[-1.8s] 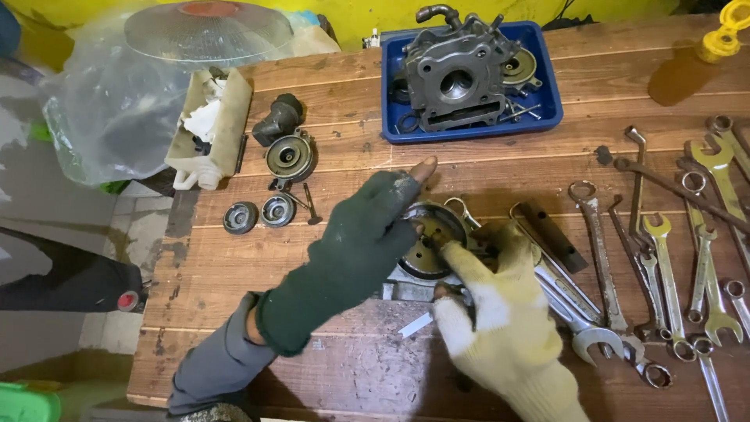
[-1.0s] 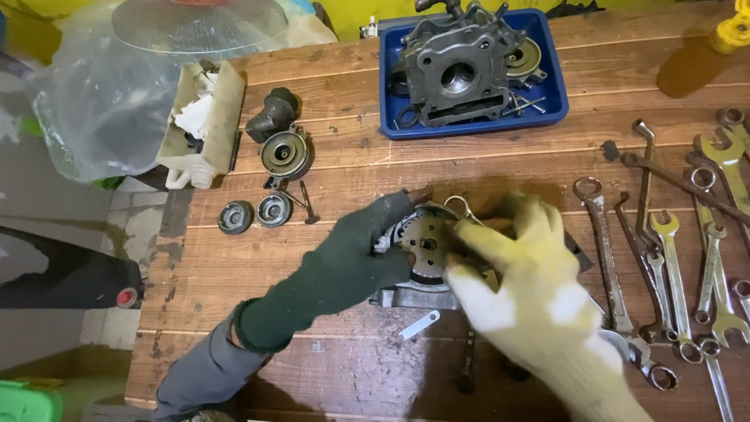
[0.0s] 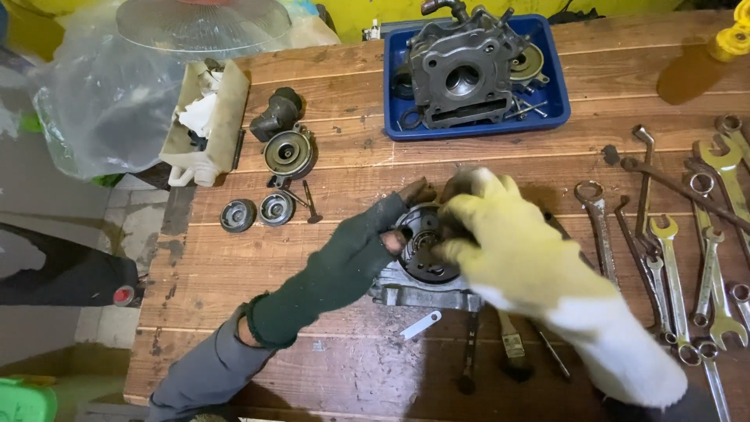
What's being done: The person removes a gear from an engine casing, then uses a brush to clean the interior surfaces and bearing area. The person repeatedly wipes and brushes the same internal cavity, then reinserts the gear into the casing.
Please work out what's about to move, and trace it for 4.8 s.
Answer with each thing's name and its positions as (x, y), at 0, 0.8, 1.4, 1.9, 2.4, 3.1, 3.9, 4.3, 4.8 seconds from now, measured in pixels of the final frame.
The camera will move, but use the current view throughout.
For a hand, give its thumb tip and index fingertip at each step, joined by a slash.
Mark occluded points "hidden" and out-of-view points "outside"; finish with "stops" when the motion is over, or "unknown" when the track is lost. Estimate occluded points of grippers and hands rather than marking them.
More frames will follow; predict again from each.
toothed metal gear: (450, 230) (451, 209) (438, 237) (431, 244) (430, 242) (432, 245) (429, 246) (427, 245) (437, 237)
left hand: (399, 235)/(418, 185) (400, 224)/(414, 189) (408, 230)/(434, 210) (403, 246)/(432, 202) (410, 256)/(437, 196) (412, 260)/(438, 198) (409, 258)/(405, 188) (421, 286)/(396, 200) (409, 258)/(418, 153)
right hand: (437, 249)/(434, 228) (500, 213)/(479, 185) (445, 266)/(453, 244) (459, 260)/(451, 222) (455, 266)/(447, 203) (447, 261)/(449, 209) (443, 274)/(410, 215) (437, 272)/(407, 213) (449, 254)/(413, 211)

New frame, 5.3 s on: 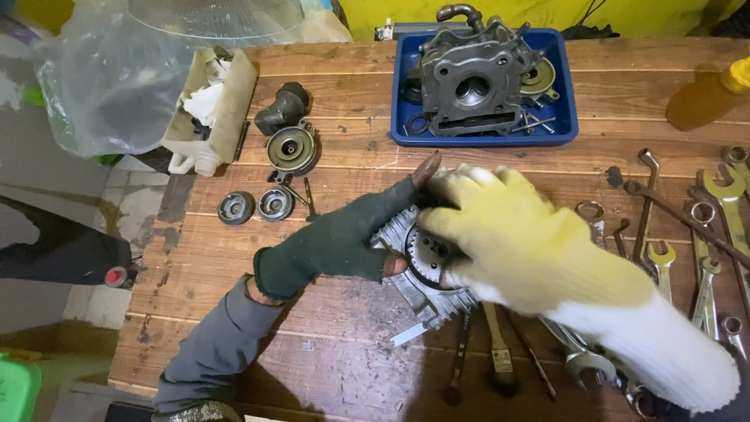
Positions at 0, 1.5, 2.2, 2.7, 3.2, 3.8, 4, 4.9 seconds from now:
toothed metal gear: (439, 250) (443, 276) (481, 290) (489, 296) (480, 293) (476, 284) (474, 285) (494, 302)
silver finned engine casing: (432, 259) (418, 286) (465, 328) (494, 325) (479, 322) (471, 312) (468, 312) (482, 330)
left hand: (409, 265)/(429, 159) (431, 316)/(369, 218) (442, 291)/(445, 261) (458, 310)/(475, 274) (461, 308)/(478, 260) (441, 311)/(461, 264) (436, 314)/(456, 277) (463, 320)/(470, 301)
right hand: (450, 273)/(418, 219) (467, 279)/(465, 226) (496, 313)/(498, 266) (480, 331)/(507, 292) (471, 319)/(504, 280) (462, 310)/(508, 271) (461, 315)/(509, 276) (474, 327)/(508, 287)

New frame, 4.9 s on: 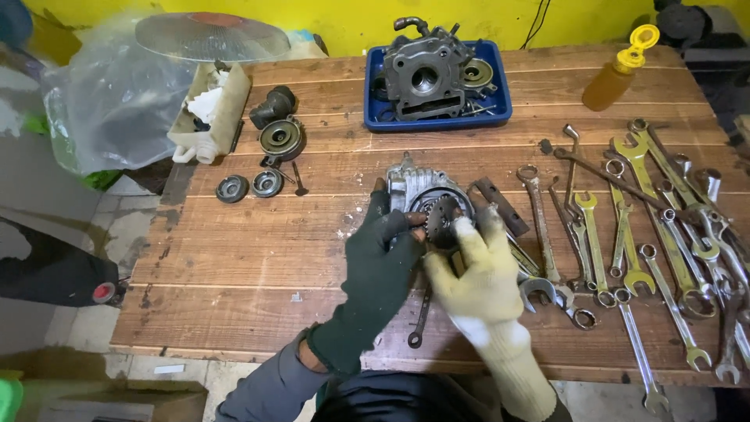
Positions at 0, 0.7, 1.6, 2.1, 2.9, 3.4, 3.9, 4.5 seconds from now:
toothed metal gear: (445, 222) (441, 213) (386, 201) (408, 189) (410, 187) (419, 201) (422, 209) (437, 219)
left hand: (419, 231)/(424, 215) (426, 220)/(422, 224) (365, 199)/(364, 165) (384, 180)/(386, 151) (388, 178)/(397, 158) (396, 189)/(404, 191) (401, 194)/(405, 203) (419, 211)/(423, 171)
right hand: (434, 252)/(458, 216) (429, 253)/(455, 216) (423, 256)/(471, 210) (431, 264)/(470, 221) (438, 266)/(476, 213) (425, 247)/(455, 211) (421, 240)/(451, 206) (420, 252)/(472, 210)

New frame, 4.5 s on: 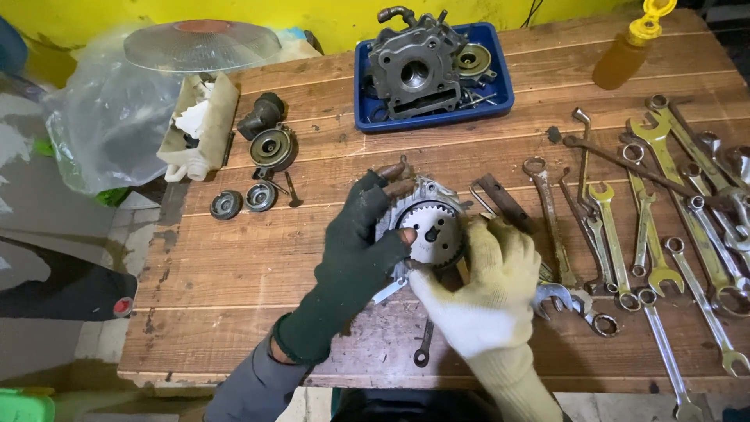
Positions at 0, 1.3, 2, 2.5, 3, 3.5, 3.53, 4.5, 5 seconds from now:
left hand: (409, 230)/(410, 185) (411, 233)/(408, 186) (399, 233)/(411, 185) (401, 231)/(410, 184) (404, 227)/(414, 199) (408, 220)/(416, 194) (407, 222)/(417, 194) (402, 236)/(416, 200) (409, 236)/(404, 210)
right hand: (417, 269)/(470, 220) (419, 274)/(476, 222) (435, 255)/(456, 238) (444, 243)/(454, 231) (440, 238)/(453, 226) (441, 224)/(456, 216) (439, 225)/(455, 217) (426, 264)/(446, 225) (427, 254)/(446, 219)

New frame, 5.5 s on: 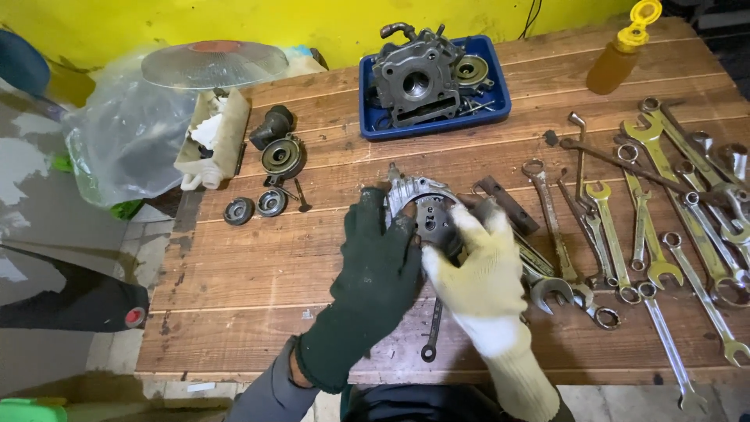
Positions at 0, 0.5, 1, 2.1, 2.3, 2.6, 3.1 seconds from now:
toothed metal gear: (430, 219) (432, 220) (438, 231) (480, 222) (451, 233) (434, 232) (436, 230)
left hand: (415, 234)/(413, 196) (414, 235)/(416, 203) (417, 231)/(417, 211) (415, 234)/(425, 218) (413, 235)/(419, 214) (416, 236)/(414, 203) (418, 233)/(420, 204)
right hand: (429, 249)/(454, 208) (435, 245)/(450, 207) (440, 244)/(449, 229) (514, 229)/(526, 208) (486, 241)/(491, 232) (468, 240)/(480, 231) (461, 231)/(470, 219)

